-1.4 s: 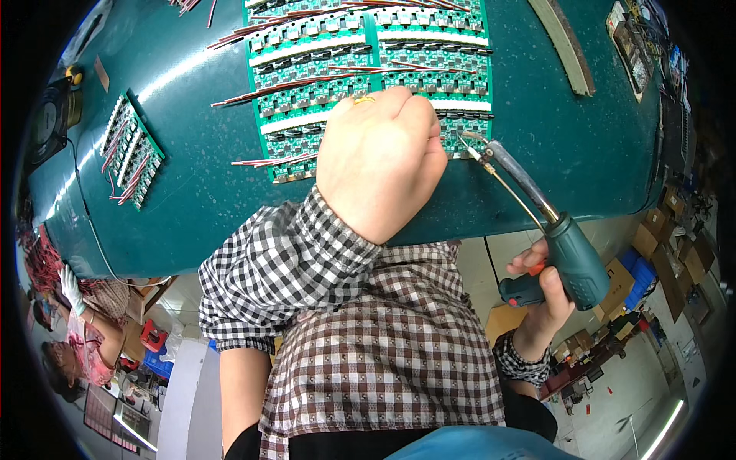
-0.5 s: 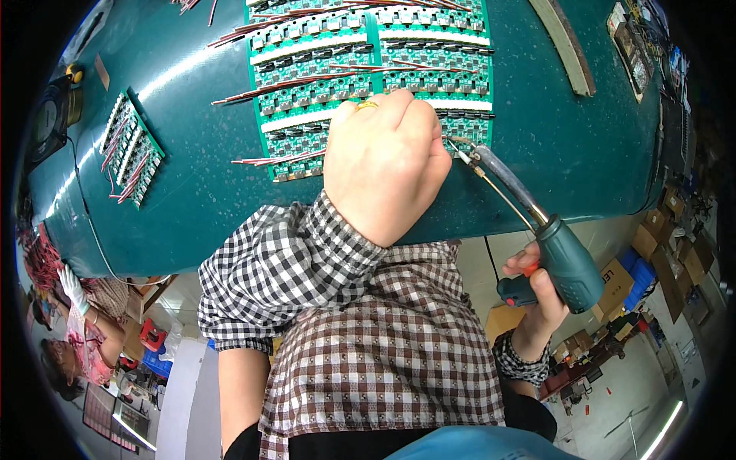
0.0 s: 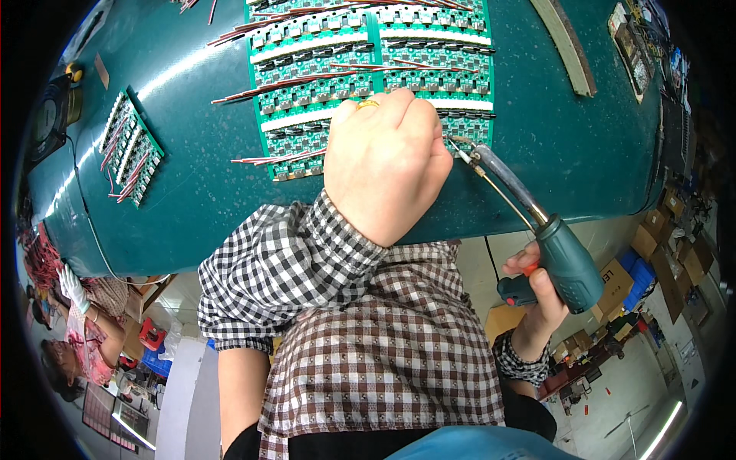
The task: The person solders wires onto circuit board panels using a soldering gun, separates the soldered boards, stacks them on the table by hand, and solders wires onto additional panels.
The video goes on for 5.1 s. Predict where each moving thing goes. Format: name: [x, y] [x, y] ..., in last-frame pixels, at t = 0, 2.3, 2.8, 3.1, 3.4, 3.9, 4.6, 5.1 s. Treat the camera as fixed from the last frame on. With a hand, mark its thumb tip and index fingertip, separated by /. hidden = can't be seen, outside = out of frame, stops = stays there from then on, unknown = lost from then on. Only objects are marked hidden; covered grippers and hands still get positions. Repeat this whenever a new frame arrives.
green soldering gun: [553, 236] [551, 237] [557, 239] [560, 237] [566, 236] [605, 181] [605, 198] [607, 195]
right hand: [533, 274]/[532, 249] [532, 272]/[531, 241] [535, 275]/[534, 242] [540, 273]/[535, 241] [548, 270]/[540, 238] [599, 211]/[570, 186] [601, 225]/[575, 200] [601, 225]/[576, 199]

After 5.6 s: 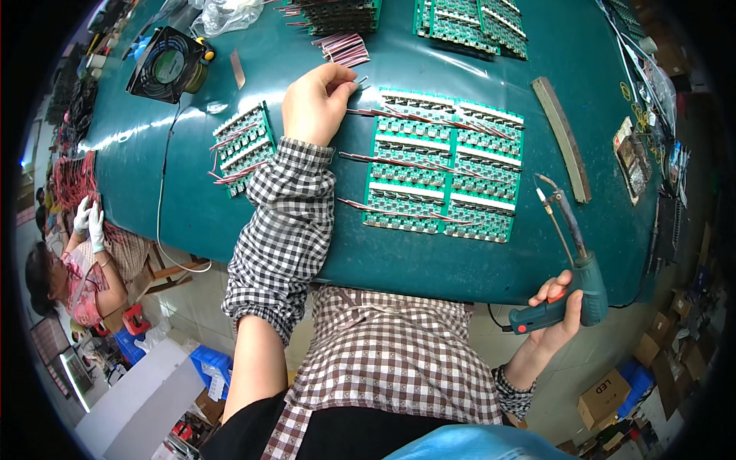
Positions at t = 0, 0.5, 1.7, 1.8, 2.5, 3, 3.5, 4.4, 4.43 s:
green soldering gun: [587, 271] [587, 280] [584, 303] [585, 299] [565, 232] [570, 265] [567, 295] [545, 302] [544, 302]
short red and white wire: [358, 83] hidden hidden [369, 75] [505, 252] [448, 225] [457, 217] stops
left hand: [350, 86]/[349, 77] [355, 85]/[350, 78] [364, 80]/[355, 77] [365, 79]/[355, 76] [486, 249]/[499, 250] [438, 233]/[442, 223] [454, 215]/[454, 210] [461, 214]/[459, 212] [461, 214]/[459, 212]
right hand: [580, 292]/[562, 275] [579, 303]/[561, 283] [574, 323]/[559, 301] [577, 318]/[561, 296] [515, 248]/[539, 225] [547, 280]/[547, 260] [550, 320]/[546, 292] [531, 324]/[530, 302] [529, 324]/[528, 303]

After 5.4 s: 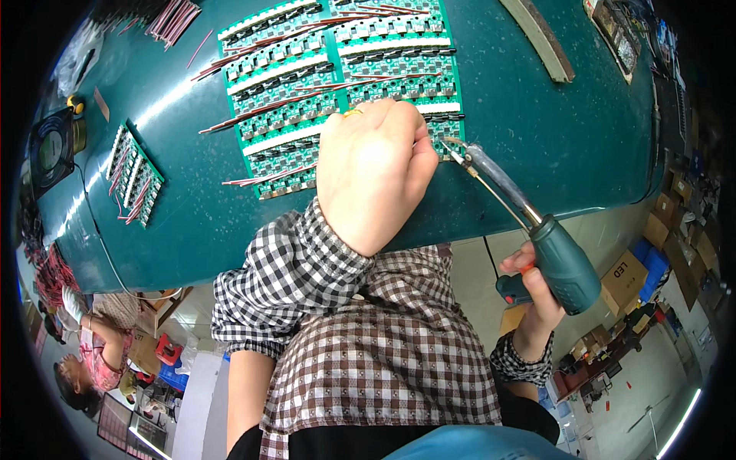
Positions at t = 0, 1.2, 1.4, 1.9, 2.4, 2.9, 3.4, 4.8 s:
right hand: [528, 273]/[527, 243] [518, 270]/[520, 241] [524, 271]/[522, 246] [530, 271]/[527, 245] [525, 273]/[521, 253] [524, 271]/[520, 255] [520, 271]/[517, 260] [524, 276]/[522, 250]

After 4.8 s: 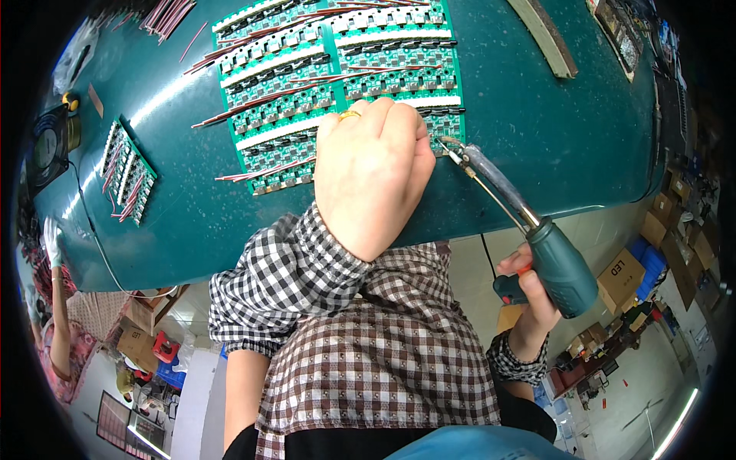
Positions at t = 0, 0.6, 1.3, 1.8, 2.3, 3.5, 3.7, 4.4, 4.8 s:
green soldering gun: [544, 237] [545, 237] [544, 237] [543, 237] [552, 238] [597, 204] [598, 209] [585, 215] [585, 224]
short red and white wire: [193, 41] [193, 41] [193, 41] [193, 41] [193, 41] [205, 80] [229, 83] [362, 116] [422, 140]
right hand: [525, 275]/[523, 248] [521, 273]/[524, 245] [521, 273]/[525, 238] [520, 273]/[524, 239] [524, 275]/[530, 239] [591, 236]/[566, 209] [590, 243]/[565, 213] [577, 247]/[555, 222] [577, 254]/[559, 224]

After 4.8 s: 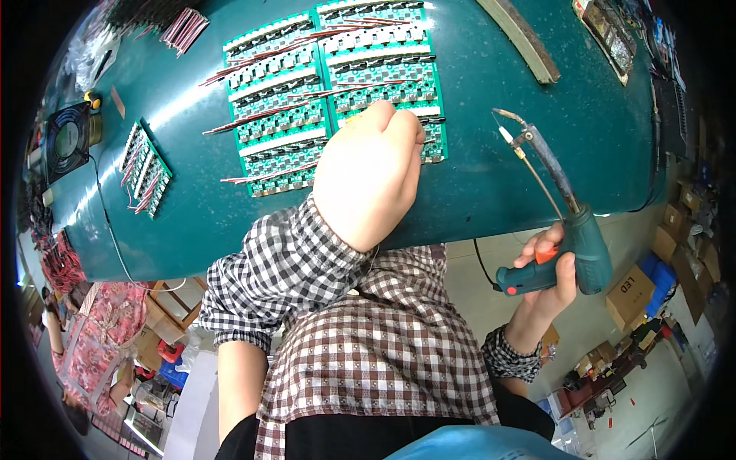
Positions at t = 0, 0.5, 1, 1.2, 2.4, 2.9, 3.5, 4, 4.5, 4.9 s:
green soldering gun: [580, 224] [574, 231] [557, 236] [552, 238] [543, 236] [546, 237] [558, 237] [690, 159] [637, 199] [571, 237]
left hand: [411, 145]/[412, 139] [415, 144]/[410, 141] [419, 148]/[413, 142] stops
right hand: [572, 254]/[554, 226] [561, 265]/[552, 229] [544, 268]/[539, 234] [535, 272]/[529, 249] [523, 268]/[522, 246] [519, 271]/[526, 242] [539, 270]/[541, 242] [676, 155]/[679, 149] unknown

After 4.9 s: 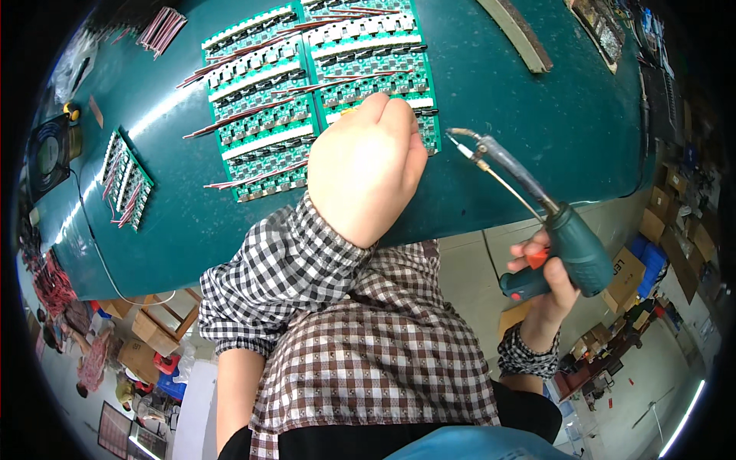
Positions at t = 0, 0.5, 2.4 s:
green soldering gun: [566, 227] [545, 224] [545, 227]
right hand: [555, 264]/[546, 223] [527, 262]/[524, 224] [527, 263]/[523, 229]

